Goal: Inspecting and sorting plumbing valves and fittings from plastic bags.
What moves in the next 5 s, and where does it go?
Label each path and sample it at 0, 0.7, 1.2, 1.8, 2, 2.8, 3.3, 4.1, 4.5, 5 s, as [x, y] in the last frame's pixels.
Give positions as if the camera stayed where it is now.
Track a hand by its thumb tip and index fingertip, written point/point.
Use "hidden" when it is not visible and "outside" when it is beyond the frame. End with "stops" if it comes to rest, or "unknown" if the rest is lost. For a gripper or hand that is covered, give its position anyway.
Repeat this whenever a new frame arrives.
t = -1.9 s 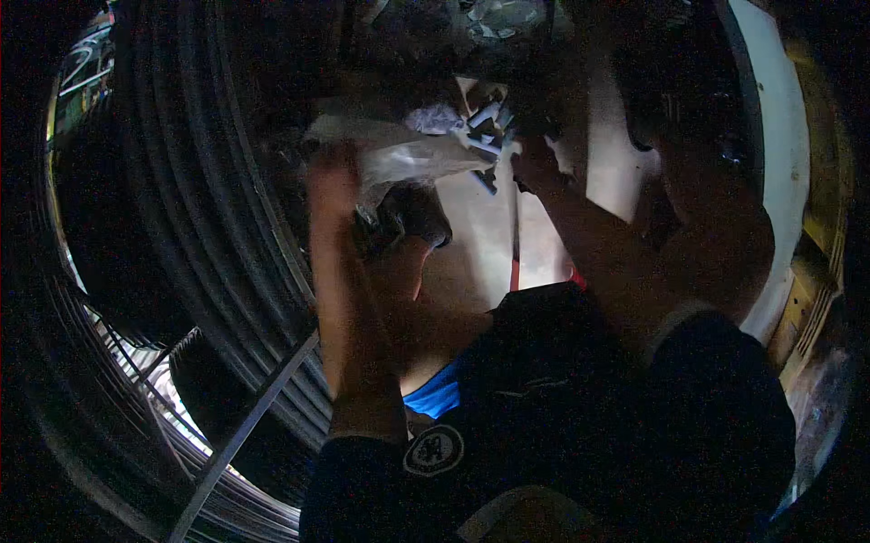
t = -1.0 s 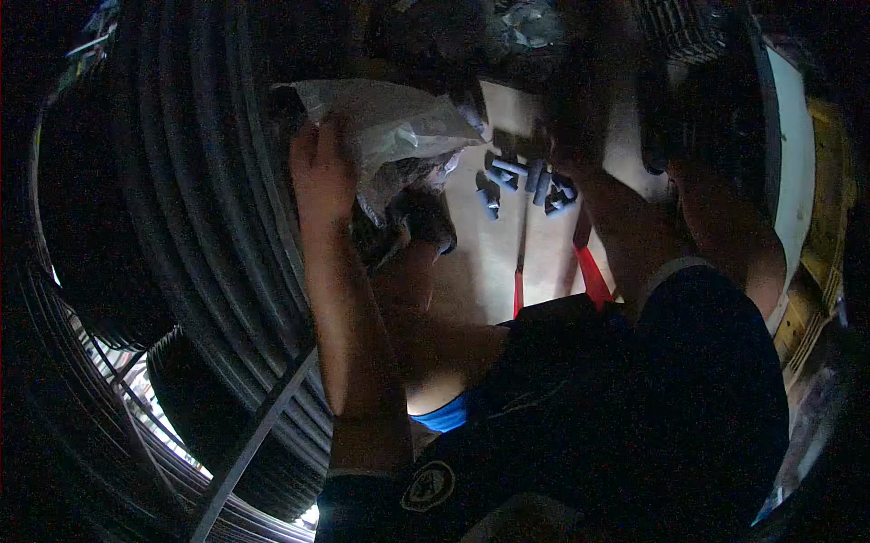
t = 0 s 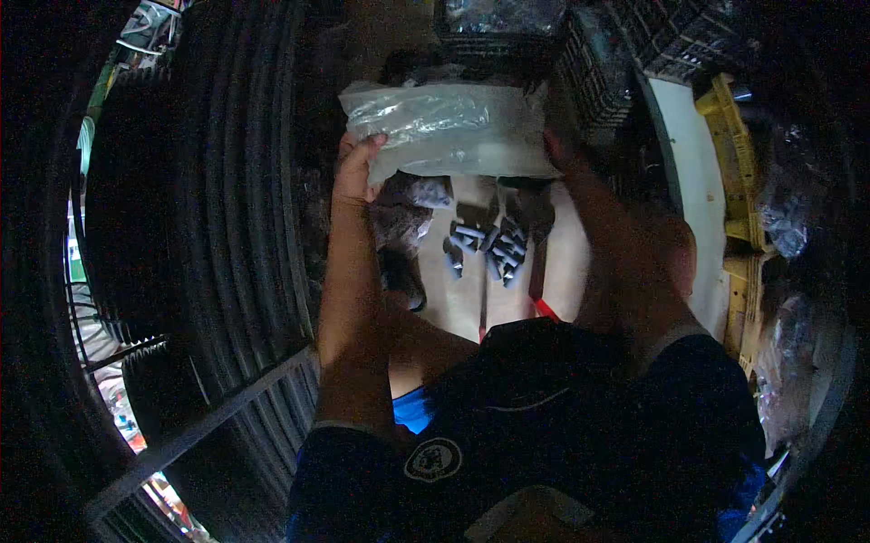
clear plastic bag: [449, 130] [479, 164] [536, 150] [522, 180] [522, 178] [515, 172] stops
grey tee fitting with brass thread: hidden hidden hidden hidden hidden hidden hidden [548, 242] [504, 152] [501, 103]
black cloth: hidden [562, 173] [584, 163] [582, 167] [582, 164] [585, 154] [580, 134] [565, 137] [581, 182] [530, 167]
left hand: [378, 138]/[385, 126] [381, 140]/[343, 112] [488, 197]/[491, 165] [477, 183]/[474, 181] [471, 177]/[471, 173] [471, 174]/[473, 176] [483, 214]/[474, 204] [552, 216]/[542, 203] [515, 169]/[509, 163] [389, 215]/[378, 218]
right hand: [535, 133]/[537, 118] [532, 145]/[524, 141] [552, 139]/[546, 130] [548, 128]/[549, 123] [546, 122]/[546, 117] [552, 109]/[550, 107] [552, 89]/[560, 89] [544, 99]/[547, 89] [524, 157]/[521, 134] [504, 114]/[508, 111]

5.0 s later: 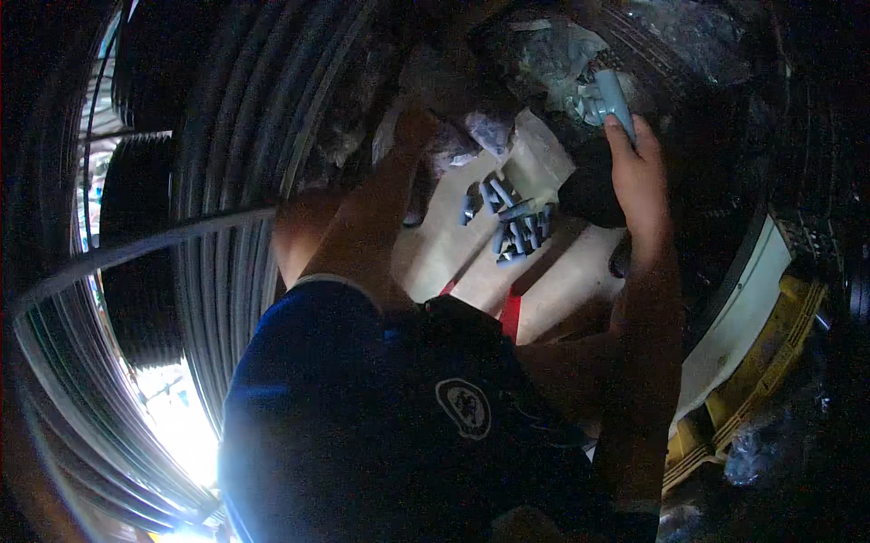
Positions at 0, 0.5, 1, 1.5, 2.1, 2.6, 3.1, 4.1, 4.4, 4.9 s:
grey tee fitting with brass thread: [616, 106] [582, 88] [621, 75] [663, 61] [582, 69] [617, 115] [611, 131] [601, 137] stops
grey threaded pipe adapter: hidden hidden hidden hidden [513, 76] [577, 106] [591, 115] [581, 102] [562, 109] [577, 100]
black cloth: [595, 187] [570, 169] [576, 162] [608, 133] [562, 154] [598, 182] [588, 196] stops
left hand: [438, 126]/[427, 123] [448, 154]/[439, 147] [438, 146]/[429, 137] [427, 130]/[418, 120] [517, 77]/[527, 61] [576, 102]/[578, 95] [587, 119]/[595, 102] [564, 98]/[572, 57] [554, 105]/[562, 86] [557, 87]/[570, 66]
right hand: [610, 118]/[617, 119] [581, 99]/[594, 100] [641, 102]/[603, 92] [670, 92]/[636, 76] [572, 98]/[595, 63] [604, 136]/[624, 111] [605, 134]/[627, 113] [602, 130]/[611, 103] [599, 129]/[600, 103] [605, 132]/[611, 103]

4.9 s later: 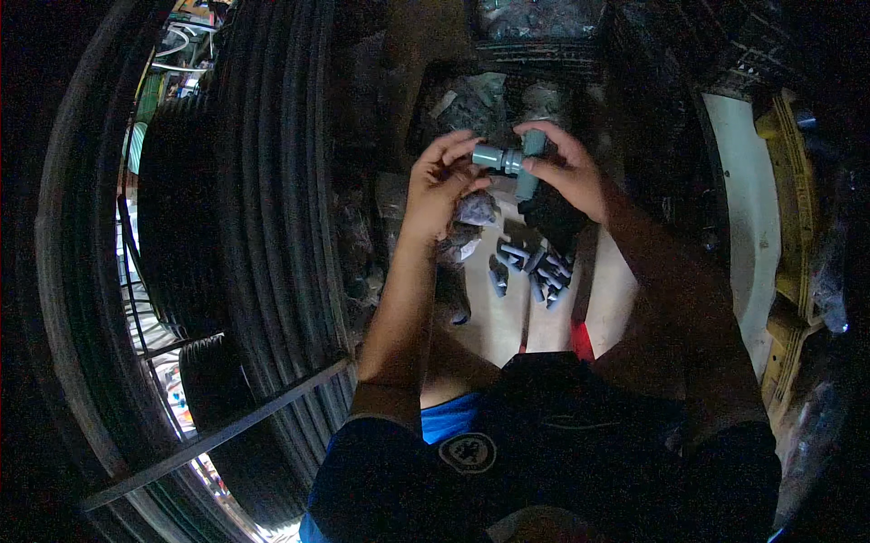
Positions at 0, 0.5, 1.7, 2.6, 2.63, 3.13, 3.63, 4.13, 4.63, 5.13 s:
grey tee fitting with brass thread: [527, 164] [527, 154] [537, 163] [537, 176] [535, 173] [555, 174] [543, 154] [522, 185] [525, 169] [525, 158]
grey threaded pipe adapter: [492, 157] [491, 157] [508, 161] [500, 173] [497, 169] [510, 176] [521, 183] [499, 202] [493, 171] [498, 170]
black cloth: [553, 213] [552, 206] [563, 217] [558, 223] [555, 226] [577, 231] [564, 226] [556, 228] [568, 196] [571, 193]
left hand: [472, 161]/[470, 136] [468, 154]/[470, 149] [501, 170]/[496, 158] [517, 187]/[512, 166] [514, 183]/[508, 163] [519, 195]/[514, 164] [551, 193]/[537, 157] [532, 211]/[529, 178] [506, 185]/[500, 159] [515, 181]/[505, 157]
right hand: [529, 163]/[519, 136] [531, 172]/[524, 124] [539, 156]/[533, 150] [538, 155]/[532, 149] [536, 157]/[530, 146] [555, 158]/[543, 142] [549, 150]/[534, 142] [530, 162]/[529, 148] [537, 188]/[519, 157] [541, 176]/[524, 136]

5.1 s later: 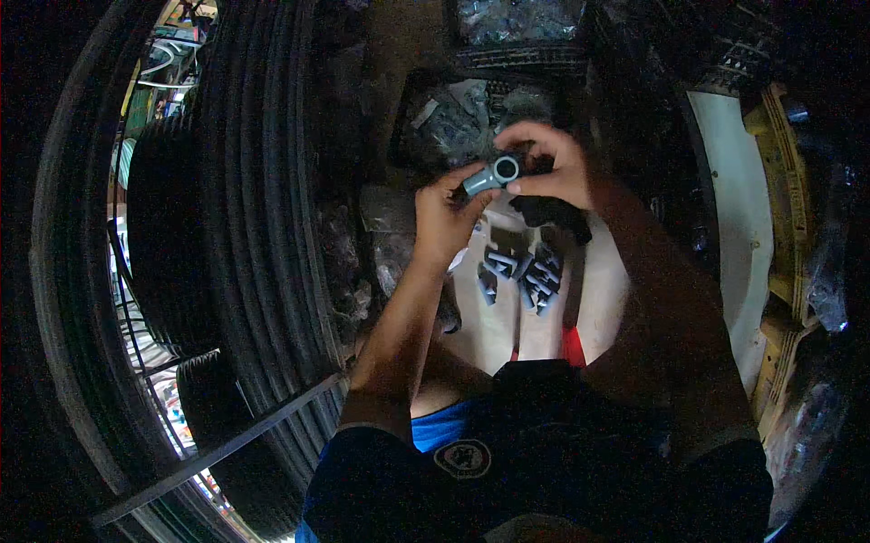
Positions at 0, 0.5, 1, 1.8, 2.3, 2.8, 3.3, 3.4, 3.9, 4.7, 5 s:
grey tee fitting with brass thread: [503, 170] [521, 163] [509, 158] [520, 174] [526, 157] [527, 155] [530, 154] [526, 153] [533, 181] [531, 167] [530, 165]
grey threaded pipe adapter: [477, 183] [495, 180] [495, 176] [504, 193] [506, 176] [503, 174] [506, 172] [504, 174] [498, 183] [497, 173] [494, 171]
black cloth: [551, 205] [524, 149] [527, 149] [528, 153] [537, 136] [537, 136] [549, 137] stops
left hand: [494, 193]/[483, 169] [508, 193]/[502, 175] [484, 172]/[499, 177] [499, 193]/[502, 203] [496, 181]/[509, 190] [493, 179]/[481, 159] [506, 179]/[497, 170] [491, 171]/[500, 183] [504, 180]/[504, 176] [491, 176]/[476, 150] [481, 164]/[473, 154]
right hand: [519, 188]/[501, 148] [546, 132]/[530, 97] [519, 151]/[526, 121] [510, 158]/[516, 138] [519, 149]/[529, 117] [521, 139]/[533, 119] [533, 124]/[551, 113] [530, 128]/[544, 112] [523, 140]/[536, 129] [522, 145]/[528, 131] [519, 145]/[526, 128]

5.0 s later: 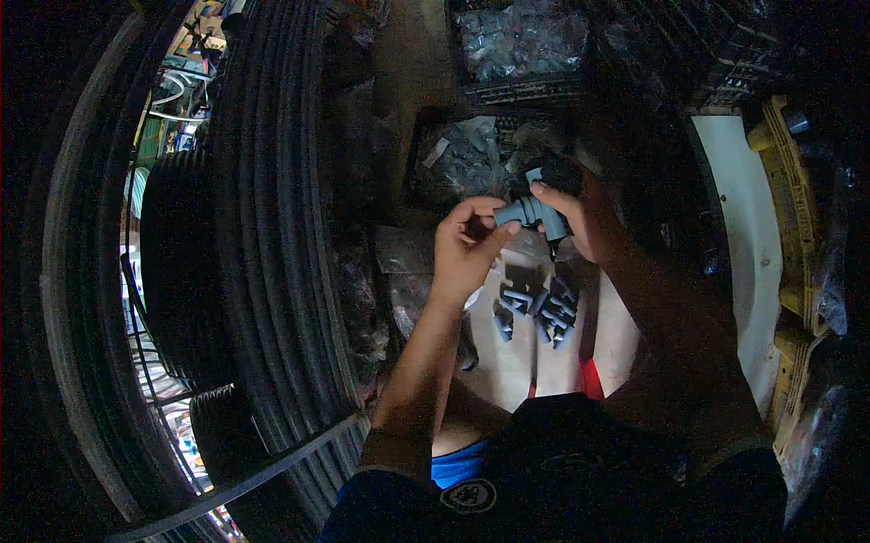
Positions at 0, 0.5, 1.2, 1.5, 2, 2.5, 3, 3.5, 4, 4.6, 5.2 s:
grey tee fitting with brass thread: [545, 206] [542, 211] [542, 211] [547, 207] [550, 203] [548, 205] [552, 204] [567, 202] [557, 206] [568, 198] [551, 198]
black cloth: [560, 179] [553, 184] [551, 186] [557, 178] [564, 176] [561, 176] [566, 175] [579, 161] [544, 206] [555, 199] [543, 199]
left hand: [498, 209]/[490, 199] [511, 225]/[507, 214] [513, 223]/[513, 213] [514, 214]/[513, 205] [515, 215]/[507, 203] [513, 215]/[504, 203] [506, 209]/[510, 215] [511, 211]/[514, 192] [401, 262]/[388, 257] [413, 295]/[403, 291] [425, 259]/[416, 253]
right hand: [534, 188]/[540, 169] [531, 193]/[552, 161] [533, 200]/[548, 162] [540, 191]/[549, 163] [543, 186]/[553, 157] [542, 185]/[549, 163] [547, 184]/[555, 161] [568, 171]/[573, 164] [562, 193]/[555, 190] [569, 188]/[567, 185] [546, 176]/[548, 172]

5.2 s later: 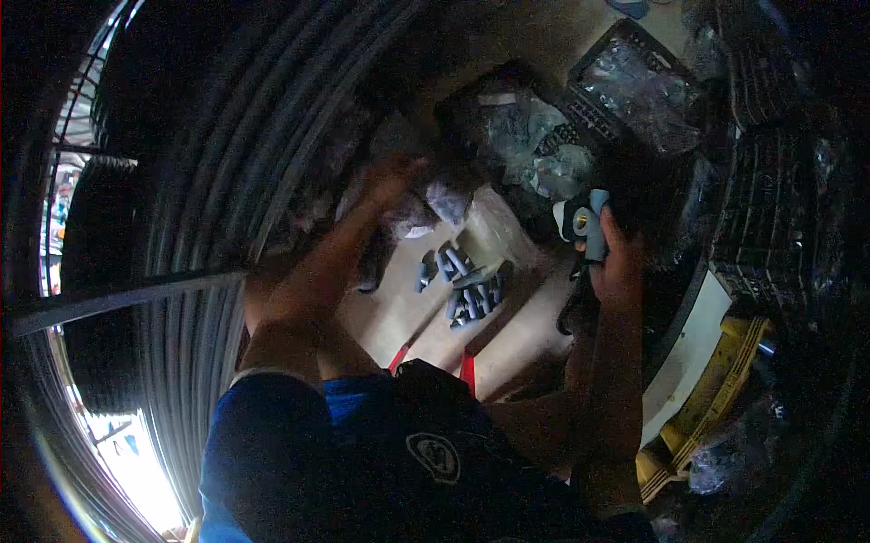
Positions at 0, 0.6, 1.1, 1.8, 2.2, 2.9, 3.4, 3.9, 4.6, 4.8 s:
clear plastic bag: [498, 228] [498, 228] [498, 228] [498, 228] [498, 228] [498, 228] [498, 228] [511, 235] [514, 266] [518, 262]
grey tee fitting with brass thread: [591, 225] [565, 199] [565, 205] [573, 207] [507, 294] [530, 248] [529, 253] [530, 275] [559, 219] [560, 215]
black cloth: [585, 220] [605, 225] [593, 222] [592, 223] [643, 263] [634, 249] [633, 269] [621, 262] [583, 272] [586, 265]
left hand: [422, 171]/[415, 159] [554, 211]/[556, 190] [568, 217]/[570, 199] [563, 232]/[568, 210] [504, 295]/[499, 290] [532, 253]/[534, 241] [528, 258]/[531, 244] [538, 280]/[559, 254] [549, 234]/[559, 215] [553, 232]/[565, 208]
right hand: [609, 210]/[602, 206] [601, 224]/[627, 204] [585, 215]/[601, 193] [589, 204]/[614, 192] [714, 227]/[710, 229] [697, 211]/[694, 216] [660, 228]/[656, 214] [630, 230]/[634, 233] [567, 238]/[582, 219] [567, 241]/[581, 220]

